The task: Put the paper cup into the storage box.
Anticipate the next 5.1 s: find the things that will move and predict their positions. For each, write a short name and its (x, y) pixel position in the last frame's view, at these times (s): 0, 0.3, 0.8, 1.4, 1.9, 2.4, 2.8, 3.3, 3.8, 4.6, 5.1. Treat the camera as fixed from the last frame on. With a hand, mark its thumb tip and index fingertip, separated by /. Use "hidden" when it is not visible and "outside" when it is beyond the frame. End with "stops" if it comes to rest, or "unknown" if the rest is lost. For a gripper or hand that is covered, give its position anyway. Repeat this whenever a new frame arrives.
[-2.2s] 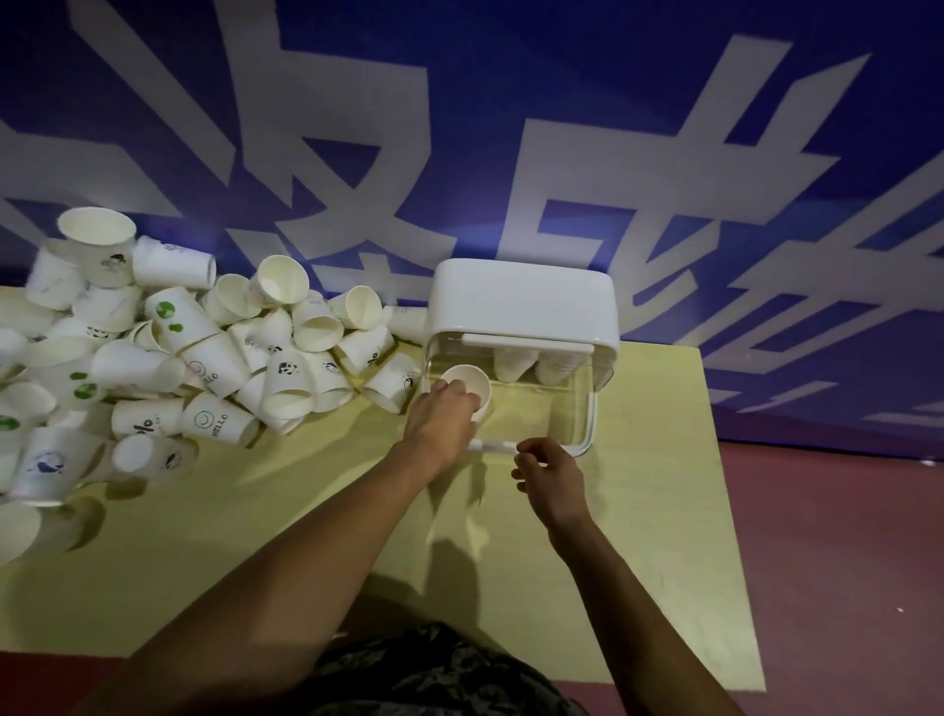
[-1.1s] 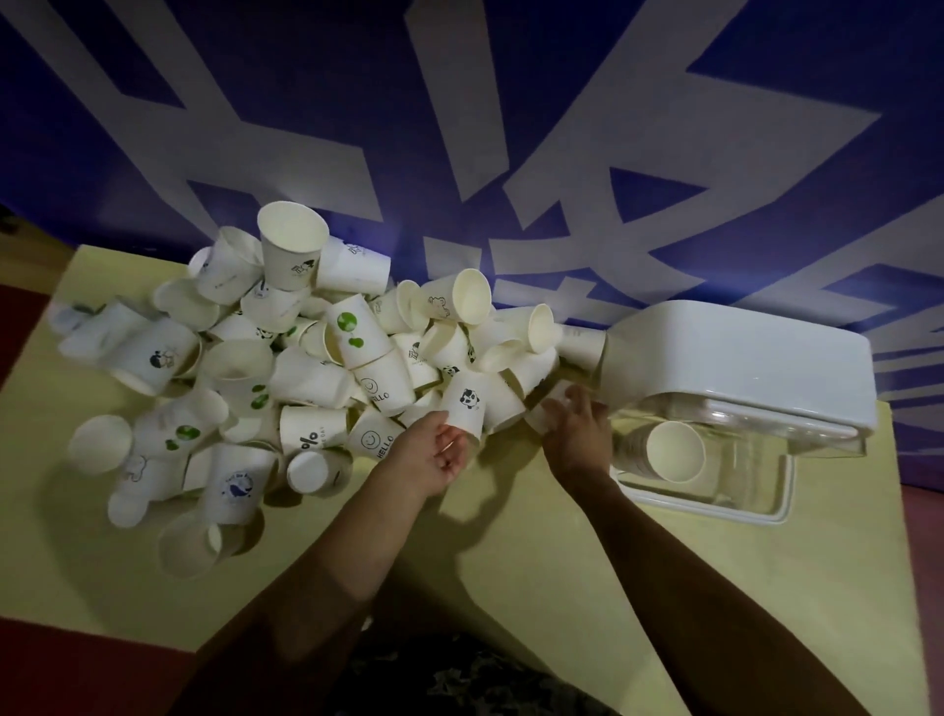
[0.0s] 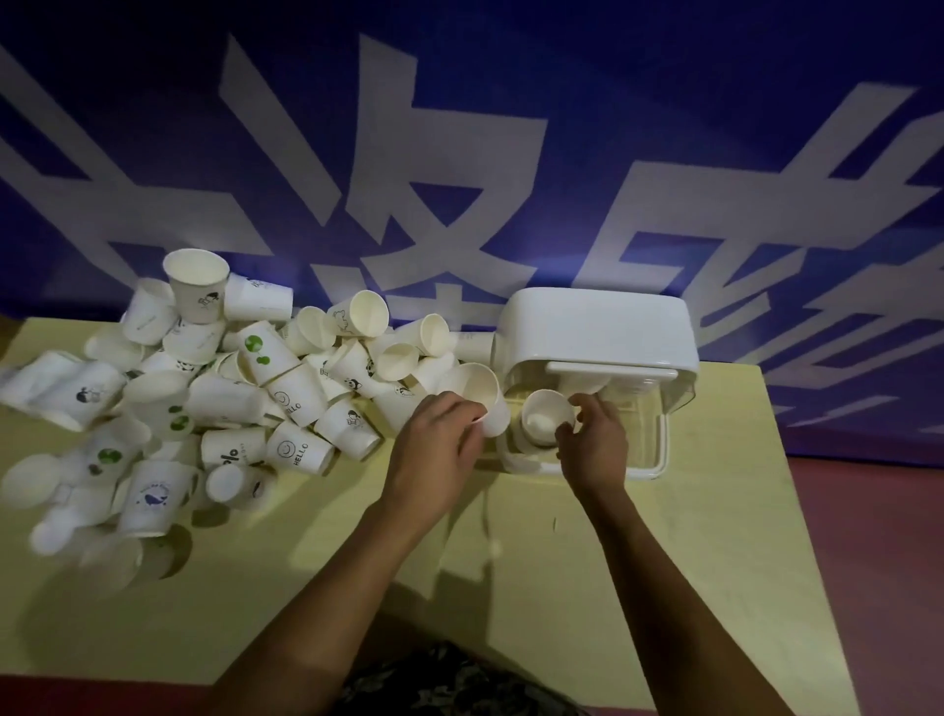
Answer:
paper cup with panda print: (475, 396) (517, 395) (561, 407) (554, 403) (554, 403) (554, 403) (554, 403) (554, 403) (554, 403) hidden hidden
paper cup with blue whale logo: (239, 484) (239, 484) (239, 484) (239, 484) (239, 484) (252, 482) (263, 479) (362, 472) (451, 512) (501, 439) (547, 396)
white paper cup: (398, 409) (398, 409) (398, 409) (398, 409) (398, 409) (398, 409) (388, 421) (411, 425) (501, 440) (557, 406) hidden
left hand: (474, 426)/(481, 413) (527, 428)/(531, 417) (582, 423)/(577, 420) (533, 425)/(536, 416) (262, 494)/(233, 466) (254, 491)/(246, 458) (257, 478)/(234, 466) (349, 490)/(339, 425) (456, 508)/(453, 471) (491, 446)/(496, 456) (551, 425)/(556, 414)
right hand: (566, 426)/(569, 403) (567, 421)/(571, 402) (600, 461)/(591, 451) (552, 481)/(544, 471) (421, 476)/(412, 475) (388, 424)/(391, 424) (389, 434)/(381, 431) (412, 454)/(404, 459) (509, 471)/(494, 467) (551, 425)/(546, 429) (569, 443)/(567, 412)

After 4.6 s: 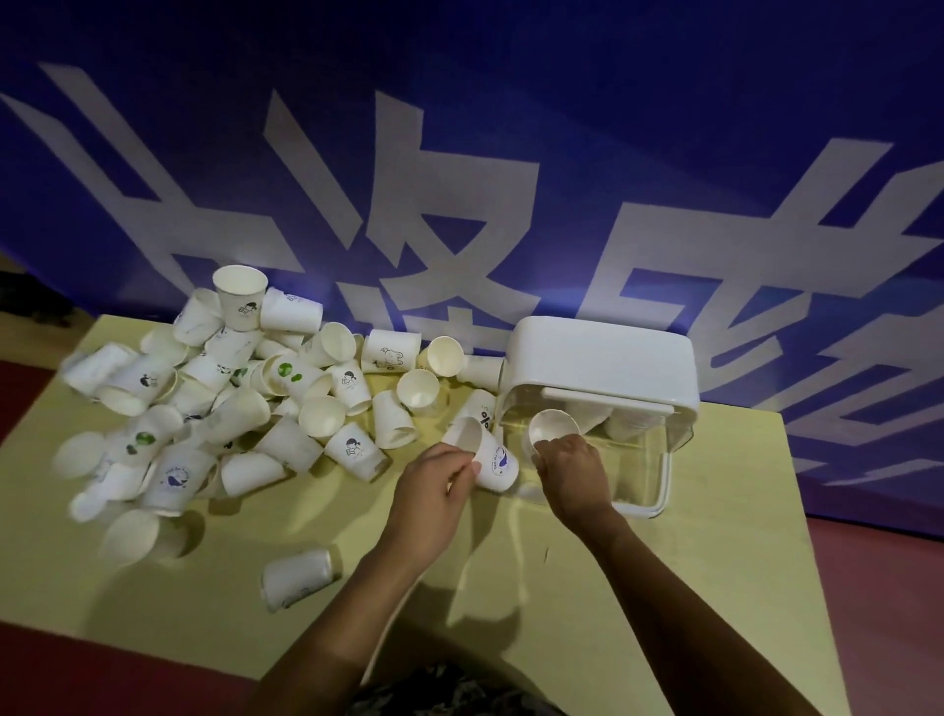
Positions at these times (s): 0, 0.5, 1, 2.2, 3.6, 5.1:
paper cup with blue whale logo: (484, 455) (533, 418) (541, 451) (544, 440) (544, 440) hidden
paper cup with hello smiley: (298, 577) (298, 577) (298, 577) (298, 577) (356, 559) hidden
paper cup with hello smiley: (289, 444) (289, 444) (289, 444) (289, 444) (312, 449) (533, 417)
left hand: (473, 461)/(477, 471) (533, 446)/(540, 437) (539, 481)/(553, 462) (296, 539)/(301, 526) (294, 448)/(290, 425) (524, 447)/(540, 438)
right hand: (542, 450)/(540, 454) (557, 468)/(557, 438) (577, 502)/(571, 480) (377, 581)/(375, 564) (401, 554)/(411, 559) (581, 469)/(584, 444)

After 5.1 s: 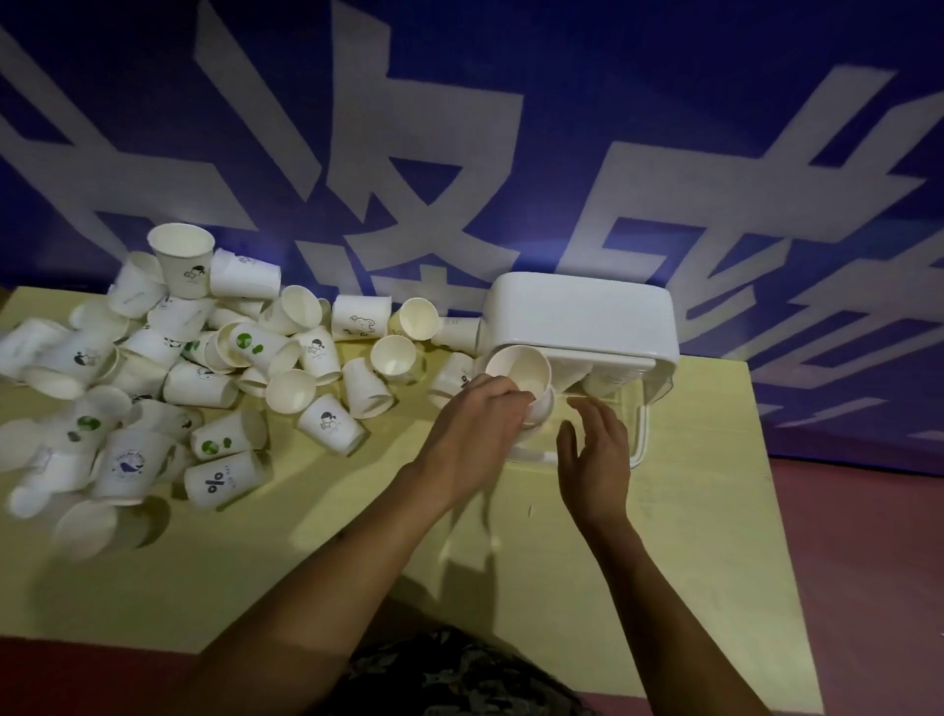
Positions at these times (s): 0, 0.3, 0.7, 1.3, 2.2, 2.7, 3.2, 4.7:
paper cup with hello smiley: (519, 378) (528, 396) (535, 396) (535, 396) hidden hidden hidden hidden
stack of nested paper cups: hidden hidden (529, 403) (529, 403) (520, 375) (510, 371) stops
paper cup with cartoon girl: (332, 425) (332, 425) (332, 425) (332, 425) (332, 425) (332, 425) (335, 410) (529, 402)
paper cup with percent sign: (453, 378) (453, 378) (453, 378) (453, 378) (453, 378) (453, 378) (453, 378) (613, 419)
left hand: (513, 409)/(529, 398) (531, 418)/(536, 420) (470, 408)/(477, 401) (318, 406)/(314, 392) (517, 385)/(513, 376) (526, 377)/(522, 372) (344, 408)/(331, 394) (533, 421)/(532, 429)
right hand: (568, 427)/(571, 402) (601, 444)/(593, 426) (541, 445)/(526, 433) (432, 425)/(431, 410) (515, 401)/(541, 376) (510, 388)/(502, 380) (455, 426)/(446, 424) (620, 442)/(610, 444)

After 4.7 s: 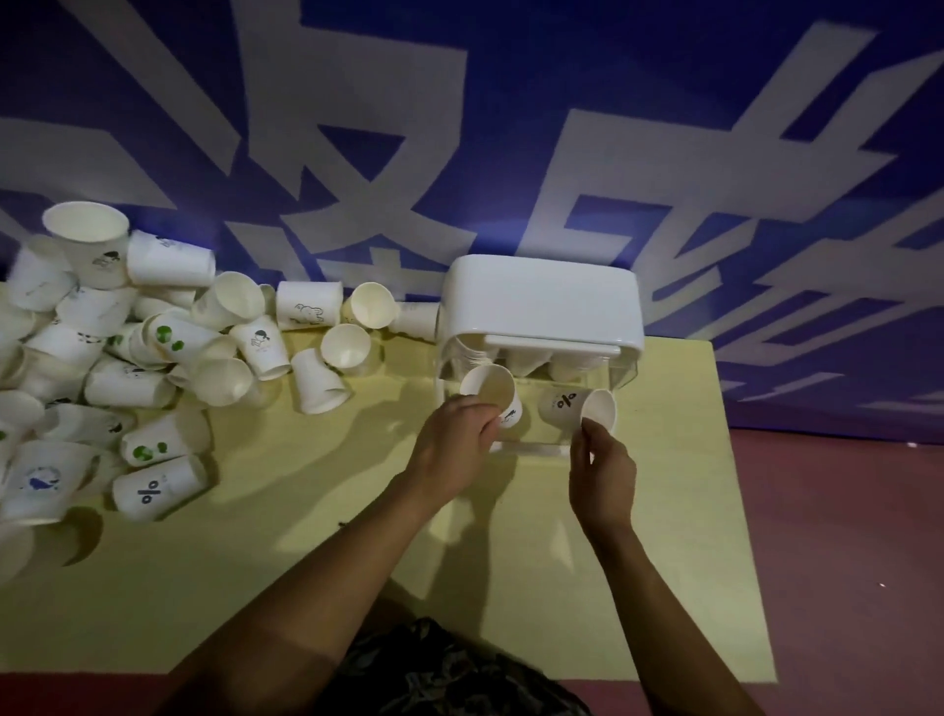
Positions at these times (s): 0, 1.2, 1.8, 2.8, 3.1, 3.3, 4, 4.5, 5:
paper cup with cartoon girl: (491, 394) (538, 410) (538, 410) (538, 410) (538, 410) hidden hidden hidden hidden
paper cup with percent sign: (159, 489) (159, 489) (173, 479) (286, 424) (380, 408) (456, 400) (539, 399) (527, 409) (529, 412)
paper cup with small dark print: (317, 381) (317, 381) (317, 381) (357, 419) (466, 421) (553, 421) (594, 417) (582, 414) (581, 417)
left hand: (494, 416)/(493, 424) (374, 422)/(378, 417) (141, 481)/(124, 470) (259, 446)/(262, 421) (368, 432)/(376, 413) (449, 431)/(458, 424) (544, 414)/(549, 413) (534, 426)/(541, 419) (361, 415)/(362, 401)
right hand: (585, 434)/(575, 436) (446, 442)/(437, 431) (310, 422)/(306, 425) (356, 438)/(356, 439) (466, 446)/(464, 457) (558, 453)/(555, 445) (595, 443)/(589, 449) (579, 446)/(572, 437) (450, 447)/(442, 435)

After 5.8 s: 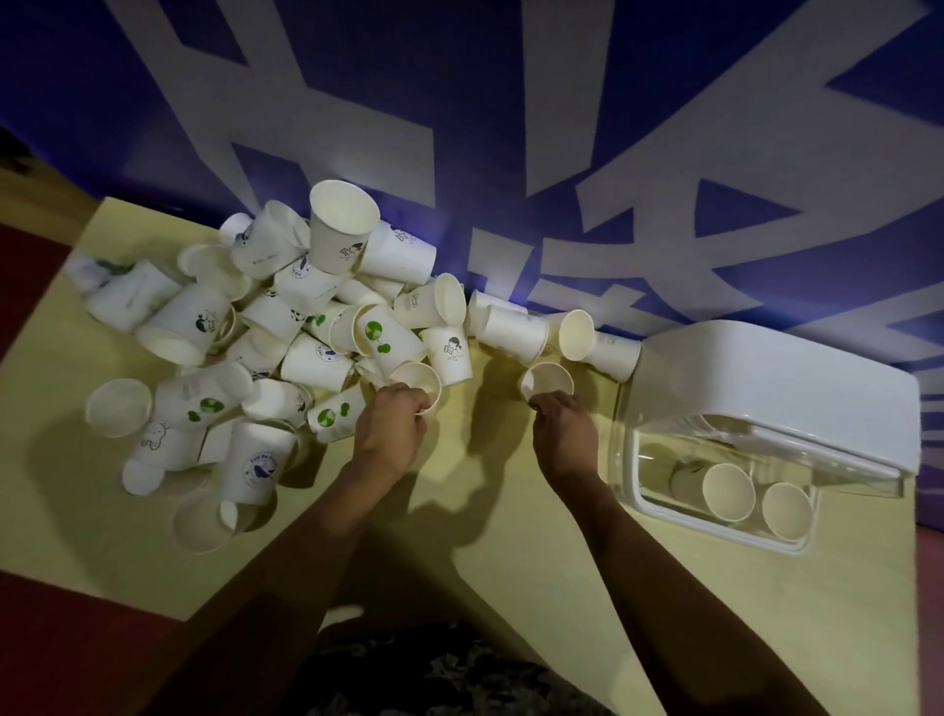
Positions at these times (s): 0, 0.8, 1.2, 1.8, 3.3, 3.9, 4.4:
white paper cup: (413, 387) (599, 476) (771, 497) (722, 494) (701, 502) stops
paper cup with green print: (547, 384) (700, 509) (856, 537) (804, 521) (775, 525) stops
white paper cup: (205, 521) (205, 521) (205, 521) hidden (215, 508) (218, 504) (434, 461)
paper cup with blue whale logo: (257, 464) (257, 464) (257, 464) (257, 464) (257, 464) (274, 462) (523, 470)
left hand: (418, 416)/(428, 407) (604, 510)/(613, 502) (783, 541)/(790, 523) (726, 519)/(732, 511) (229, 537)/(196, 515) (198, 523)/(200, 524) (430, 500)/(428, 500)
right hand: (545, 419)/(531, 406) (696, 548)/(695, 528) (840, 577)/(839, 554) (808, 557)/(782, 534) (280, 512)/(277, 469) (291, 461)/(300, 477) (545, 502)/(540, 506)

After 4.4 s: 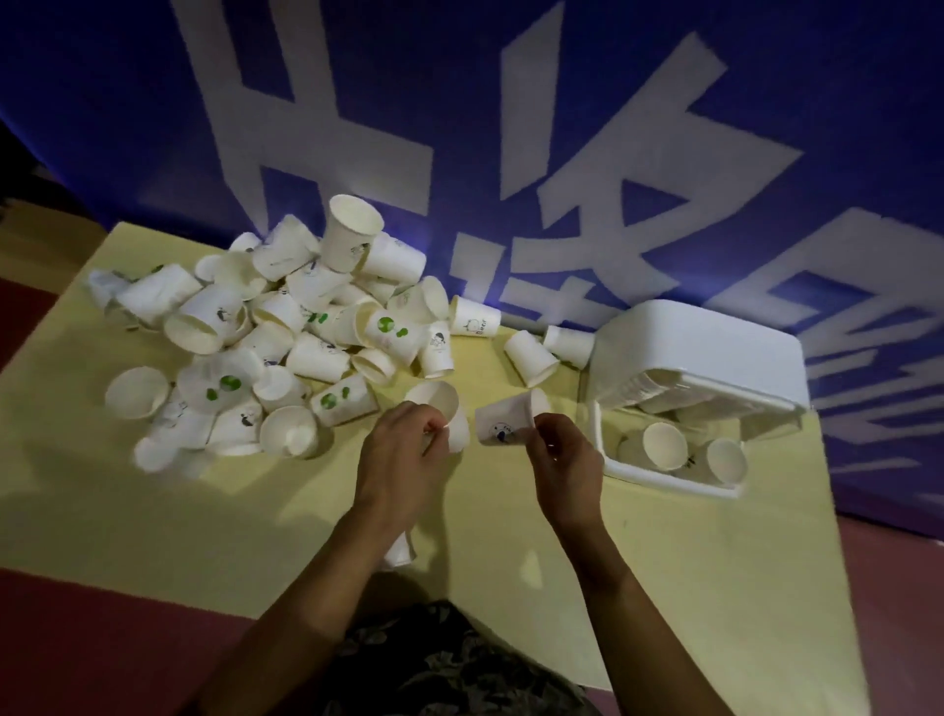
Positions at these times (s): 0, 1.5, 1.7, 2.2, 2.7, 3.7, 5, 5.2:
paper cup with bear drawing: (397, 551) (397, 551) (397, 551) (522, 419) (437, 413) (706, 439) (819, 460) (813, 461)
white paper cup: (438, 412) (669, 448) (668, 449) (668, 449) (668, 449) (668, 449) hidden hidden
paper cup with blue whale logo: (512, 418) (735, 456) (732, 463) (732, 463) (732, 463) (732, 463) hidden hidden
white paper cup: (289, 431) (289, 431) (289, 431) (289, 431) (294, 421) (548, 400) (661, 446) (671, 448)
left hand: (440, 433)/(438, 432) (683, 453)/(681, 450) (612, 448)/(612, 446) (374, 416)/(360, 393) (317, 426)/(313, 421) (561, 423)/(566, 421) (688, 467)/(690, 469) (695, 469)/(698, 470)
right hand: (533, 432)/(529, 435) (739, 475)/(736, 473) (676, 463)/(671, 471) (521, 431)/(528, 433) (468, 432)/(468, 432) (633, 460)/(633, 444) (753, 479)/(733, 478) (749, 479)/(729, 478)

